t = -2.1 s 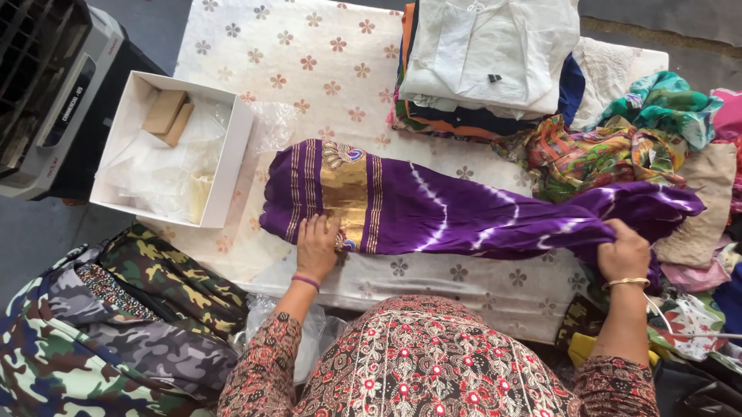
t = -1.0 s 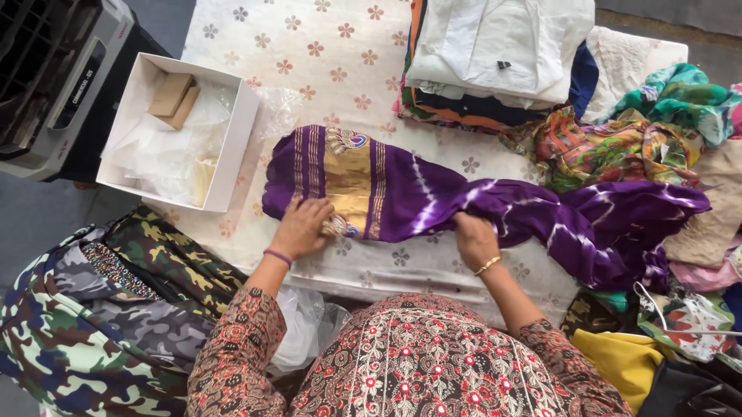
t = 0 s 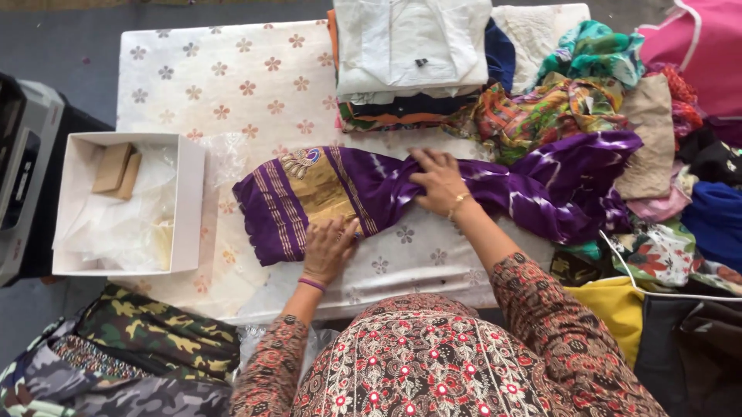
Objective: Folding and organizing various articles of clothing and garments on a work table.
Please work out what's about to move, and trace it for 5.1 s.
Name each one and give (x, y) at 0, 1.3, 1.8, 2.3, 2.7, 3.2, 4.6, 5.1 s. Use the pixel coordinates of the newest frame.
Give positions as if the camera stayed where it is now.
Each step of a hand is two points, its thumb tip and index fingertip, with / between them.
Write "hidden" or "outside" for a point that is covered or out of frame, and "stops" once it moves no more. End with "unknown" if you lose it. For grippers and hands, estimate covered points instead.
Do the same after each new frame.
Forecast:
purple tie-dye scarf with gold border: (435, 188) (362, 224) (308, 248) (305, 222) (300, 210) (296, 210) (323, 214) (302, 220)
left hand: (357, 245)/(355, 218) (140, 224)/(142, 229) unknown
right hand: (415, 195)/(413, 180) (398, 231)/(394, 226) (479, 209)/(474, 202) (531, 185)/(532, 165) (449, 259)/(450, 229) (486, 251)/(480, 242) (539, 221)/(537, 204) (456, 185)/(460, 158)

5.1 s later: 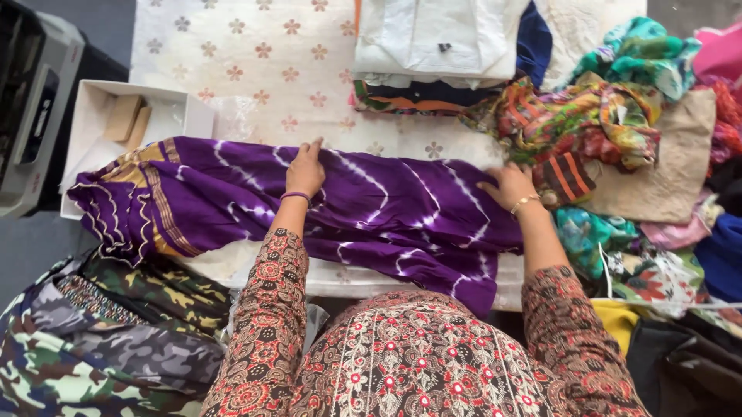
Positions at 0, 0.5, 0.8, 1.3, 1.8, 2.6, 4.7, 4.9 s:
purple tie-dye scarf with gold border: (319, 203) (309, 208) (310, 197) (313, 186) (311, 180) (320, 215) (338, 214) (338, 209)
left hand: (315, 162)/(320, 142) (325, 173)/(322, 149) (311, 261)/(306, 216) (259, 204)/(261, 202) (320, 229)/(316, 227) (284, 246)/(279, 246) (314, 209)/(311, 190) (316, 213)/(313, 188)
right hand: (480, 186)/(487, 158) (489, 175)/(494, 173) (461, 297)/(442, 278) (512, 234)/(504, 227) (480, 228)/(517, 214) (527, 240)/(532, 231) unknown

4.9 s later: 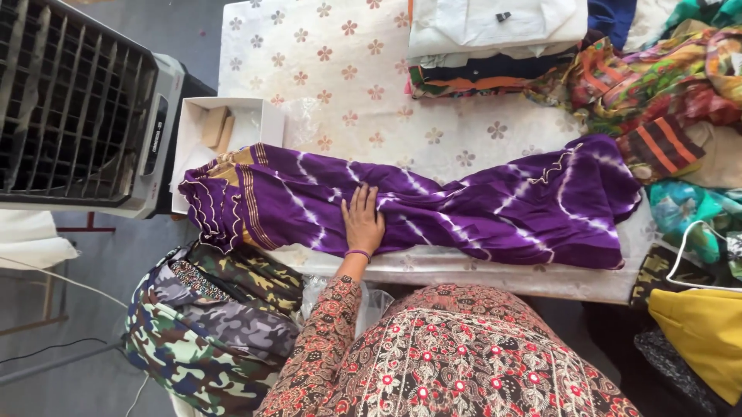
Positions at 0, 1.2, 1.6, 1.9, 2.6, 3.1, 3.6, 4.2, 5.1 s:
purple tie-dye scarf with gold border: (400, 206) (383, 206) (387, 206) (380, 204) (374, 186) (391, 183) (389, 177) (392, 183) (397, 181)
left hand: (379, 211)/(374, 188) (351, 274)/(362, 263) (347, 225)/(345, 226) (349, 194)/(351, 180) (359, 149)/(360, 132) (365, 183)/(356, 158) (247, 196)/(221, 182) (231, 199)/(212, 175) (226, 225)/(211, 219)
right hand: outside (553, 287)/(528, 270) (579, 231)/(578, 207) (588, 169)/(584, 156) (590, 123)/(587, 110) (518, 186)/(523, 159) (531, 190)/(534, 168) (541, 192)/(547, 169) (546, 195)/(546, 170)

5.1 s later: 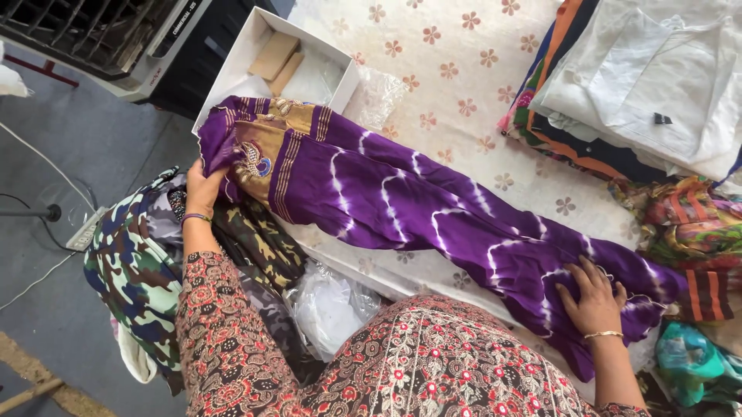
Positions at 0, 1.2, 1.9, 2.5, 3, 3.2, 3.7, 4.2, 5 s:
purple tie-dye scarf with gold border: (429, 208) (491, 221) (546, 245) (529, 244) (532, 254) (543, 258) (516, 244) (552, 257) (544, 261)
left hand: (230, 167)/(214, 152) (471, 224)/(479, 171) (454, 298)/(472, 292) (414, 219)/(413, 209) (422, 235)/(423, 217) (442, 253)/(437, 246) (409, 231)/(405, 199) (414, 250)/(413, 241) (411, 190)/(382, 181)
right hand: (558, 287)/(569, 264) (507, 249)/(503, 204) (631, 285)/(620, 273) (643, 303)/(641, 298) (634, 330)/(652, 321) (656, 321)/(665, 311) (626, 315)/(646, 305) (689, 337)/outside (440, 288)/(442, 250)

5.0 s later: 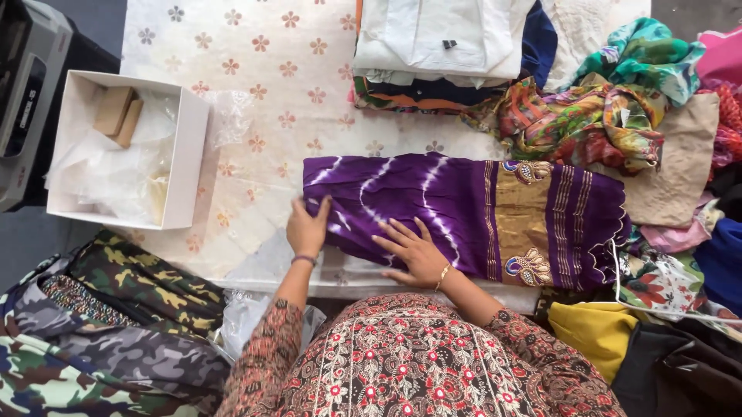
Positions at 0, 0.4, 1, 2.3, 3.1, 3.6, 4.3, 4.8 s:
purple tie-dye scarf with gold border: (464, 218) (470, 217) (434, 201) (424, 194) (422, 161) (495, 167) (406, 195) (377, 199)
left hand: (328, 193)/(299, 193) (330, 182)/(331, 170) (367, 254)/(364, 248) (372, 221)/(380, 219) (377, 196)/(383, 177) (437, 162)/(450, 147) (344, 219)/(347, 213) (366, 255)/(342, 215)
right hand: (381, 276)/(372, 239) (399, 270)/(383, 237) (398, 262)/(393, 221) (460, 159)/(453, 117) (476, 142)/(472, 127) (584, 115)/(586, 107) (349, 130)/(350, 117) (433, 207)/(449, 189)

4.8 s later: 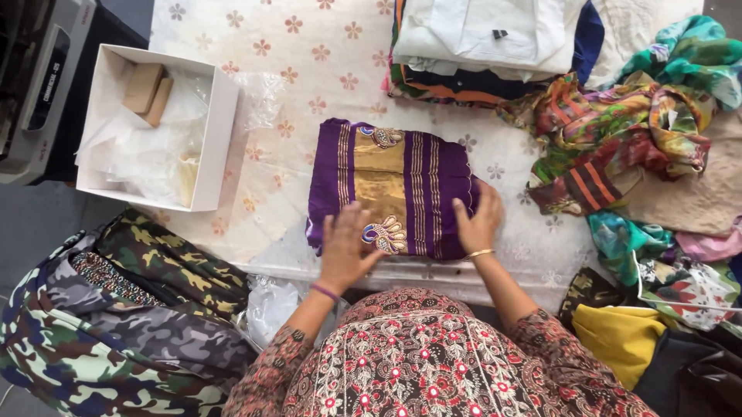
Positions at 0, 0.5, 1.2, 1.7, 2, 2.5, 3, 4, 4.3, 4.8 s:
purple tie-dye scarf with gold border: (392, 191) (384, 192) (384, 189) (378, 188) (363, 158) (372, 185) (368, 183) (374, 173) (380, 177) (387, 194)
left hand: (380, 247)/(356, 206) (406, 218)/(418, 198) (401, 240)/(430, 216) (412, 271)/(417, 258) (387, 228)/(387, 220) (337, 232)/(329, 222) (329, 233)/(327, 222) (328, 224)/(319, 209) (312, 190)/(298, 180) (352, 149)/(341, 128)
right hand: (449, 200)/(466, 182) (443, 176)/(443, 164) (461, 149)/(448, 149) (425, 170)/(442, 121) (376, 127)/(395, 55) (435, 192)/(467, 153) (426, 138)/(447, 125) (408, 192)/(409, 166) (434, 189)/(472, 169) (440, 217)/(444, 206)

